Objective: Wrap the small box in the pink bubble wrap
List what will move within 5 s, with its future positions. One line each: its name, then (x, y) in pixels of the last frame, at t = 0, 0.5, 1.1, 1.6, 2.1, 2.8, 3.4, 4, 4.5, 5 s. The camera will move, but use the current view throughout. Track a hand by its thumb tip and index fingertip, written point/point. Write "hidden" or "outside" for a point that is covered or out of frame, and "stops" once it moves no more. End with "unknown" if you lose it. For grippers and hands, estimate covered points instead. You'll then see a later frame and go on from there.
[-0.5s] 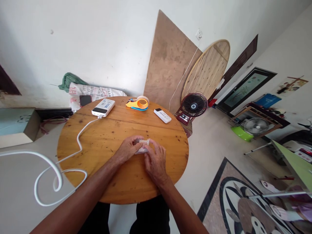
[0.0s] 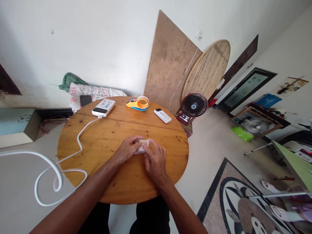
right hand: (148, 155)/(143, 146) (149, 156)/(144, 146) (149, 156)/(144, 147) (148, 156)/(143, 148) (149, 156)/(144, 147) (151, 153)/(151, 142) (150, 141)/(147, 138) (146, 149)/(143, 145) (146, 150)/(144, 145) (145, 151)/(145, 141)

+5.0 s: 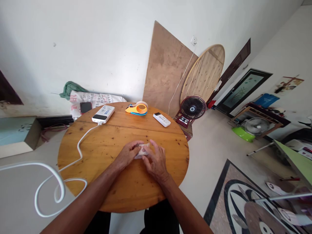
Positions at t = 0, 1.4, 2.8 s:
left hand: (143, 147)/(145, 144) (138, 139)/(134, 131) (131, 138)/(132, 134)
right hand: (145, 156)/(145, 146) (164, 148)/(163, 142) (161, 150)/(161, 144)

